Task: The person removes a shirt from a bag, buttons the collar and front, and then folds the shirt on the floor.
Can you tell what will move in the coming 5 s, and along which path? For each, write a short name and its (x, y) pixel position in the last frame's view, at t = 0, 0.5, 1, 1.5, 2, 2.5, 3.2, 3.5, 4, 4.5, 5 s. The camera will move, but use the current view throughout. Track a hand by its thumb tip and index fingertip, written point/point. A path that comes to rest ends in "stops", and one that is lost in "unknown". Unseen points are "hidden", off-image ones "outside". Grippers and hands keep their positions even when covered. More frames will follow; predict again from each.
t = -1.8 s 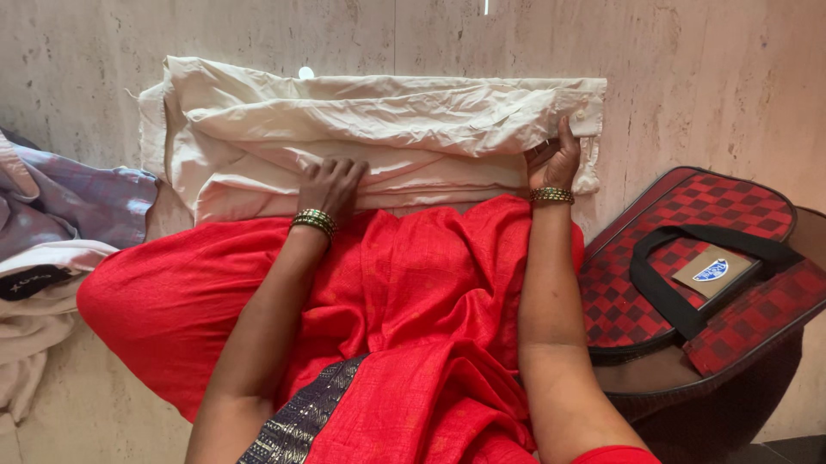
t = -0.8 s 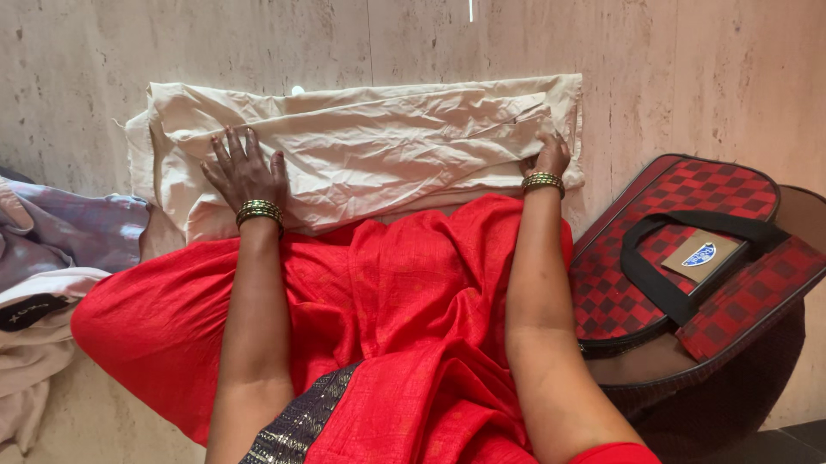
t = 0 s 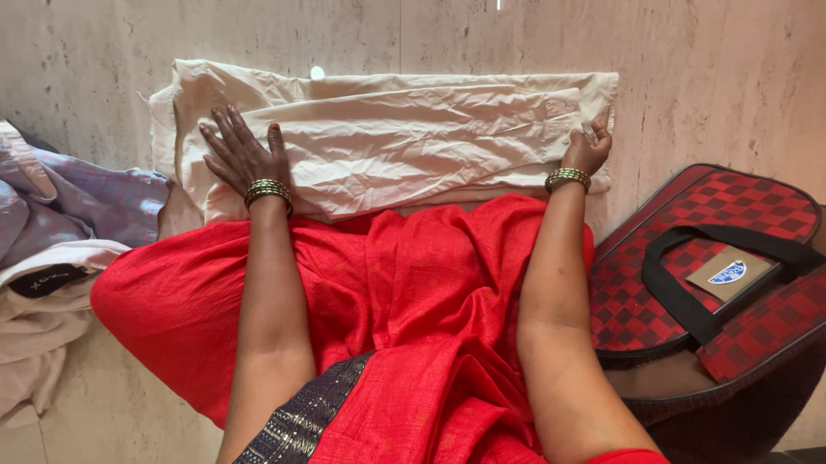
cream button-up shirt: (385, 143) (384, 146) (383, 149) (382, 146) (378, 149) (377, 143) (372, 124) (371, 117) (374, 119) (368, 120) (363, 116)
left hand: (274, 125)/(226, 106) (239, 121)/(209, 114) (191, 128)/(183, 128) (247, 127)/(247, 119) (236, 124)/(221, 127) (343, 125)/(336, 108) (370, 126)/(348, 84) (289, 113)/(256, 74) (379, 128)/(365, 88) stops
right hand: (575, 132)/(594, 123) (575, 137)/(595, 129) (570, 137)/(587, 130) (566, 134)/(584, 128) (564, 135)/(580, 127) (480, 115)/(494, 88) (412, 117)/(434, 75) (414, 115)/(436, 72) (414, 113)/(437, 71) (461, 102)/(492, 64) (452, 87)/(470, 55)

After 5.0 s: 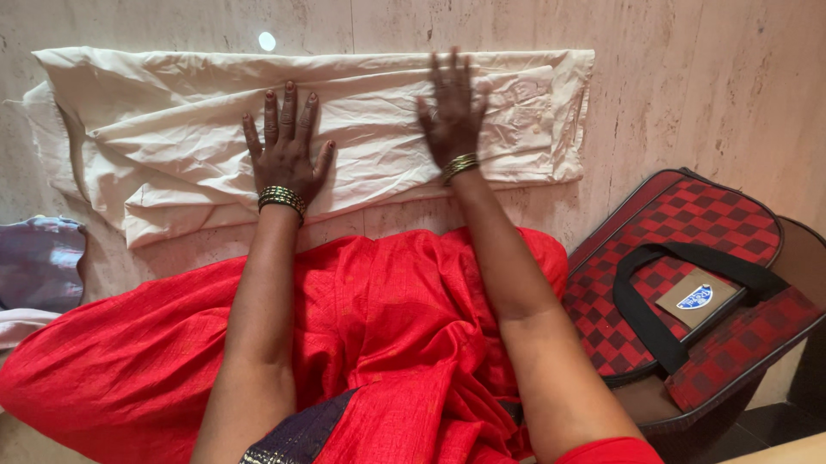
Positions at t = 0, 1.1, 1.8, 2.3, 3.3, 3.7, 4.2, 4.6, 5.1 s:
left hand: (332, 146)/(312, 98) (164, 117)/(109, 91) (230, 99)/(169, 61) (334, 148)/(306, 101) (326, 152)/(302, 102) (324, 150)/(301, 101) (323, 149)/(301, 100) (323, 150)/(300, 103) (317, 154)/(294, 104)
right hand: (418, 95)/(437, 55) (458, 85)/(497, 46) (456, 89)/(494, 48) (455, 90)/(491, 52) (470, 94)/(502, 54) (539, 80)/(584, 50) (397, 154)/(418, 96) (519, 135)/(561, 96) (548, 121)/(565, 128)

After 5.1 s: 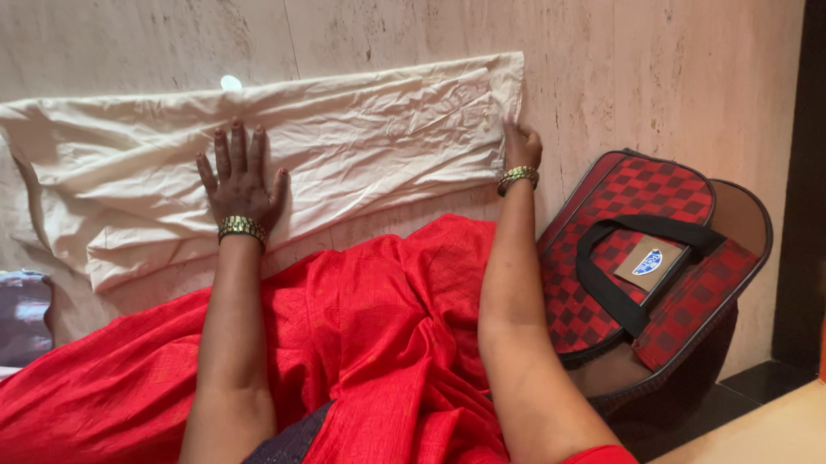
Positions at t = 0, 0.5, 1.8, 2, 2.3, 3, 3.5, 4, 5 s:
cream button-up shirt: (268, 162) (269, 190) (241, 181) (233, 177) (230, 176) (232, 180) (236, 182) (281, 175) (260, 173)
left hand: (283, 169)/(257, 125) (305, 159)/(305, 130) (326, 132)/(325, 121) (331, 120)/(326, 126) (341, 130)/(329, 136) (373, 189)/(357, 157) (359, 203)/(346, 175) (328, 176)/(349, 163) (299, 195)/(280, 165)
right hand: (501, 121)/(519, 127) (459, 138)/(475, 106) (359, 156)/(357, 136) (362, 154)/(365, 147) (369, 150)/(370, 141) (418, 152)/(435, 144) (408, 145)/(425, 150) (434, 160)/(444, 142) (375, 174)/(392, 159)

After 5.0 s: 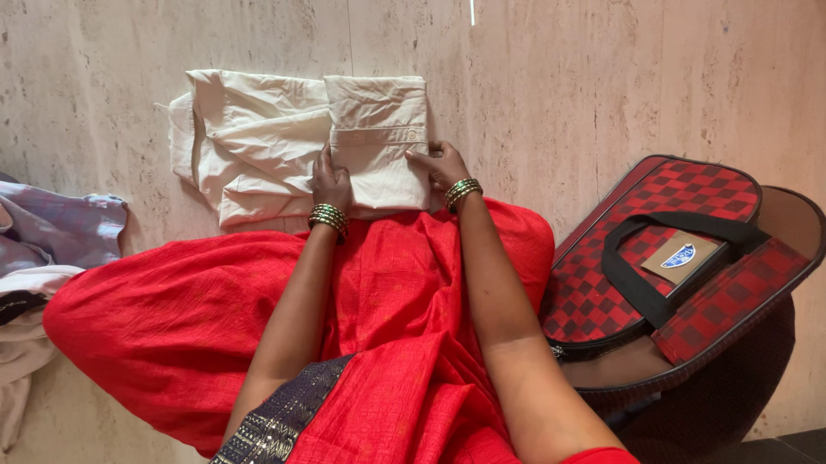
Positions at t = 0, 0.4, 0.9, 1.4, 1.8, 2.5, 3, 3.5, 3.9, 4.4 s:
cream button-up shirt: (310, 147) (379, 145) (344, 154) (340, 150) (332, 142) (336, 139) (335, 169) (353, 162) (351, 150) (365, 149)
left hand: (341, 172)/(327, 143) (345, 165)/(345, 151) (287, 162)/(301, 159) (296, 167)/(297, 167) (367, 143)/(356, 106) (346, 141)/(315, 102) (332, 173)/(311, 145) (238, 178)/(252, 166) (318, 179)/(289, 157) (317, 178)/(290, 160)
right hand: (409, 153)/(426, 145) (473, 143)/(480, 130) (318, 208)/(324, 172) (370, 193)/(383, 154) (370, 129)/(376, 97) (362, 99)/(383, 68) (356, 158)/(356, 149) (357, 211)/(332, 182) (338, 189)/(356, 137) (341, 205)/(373, 146)

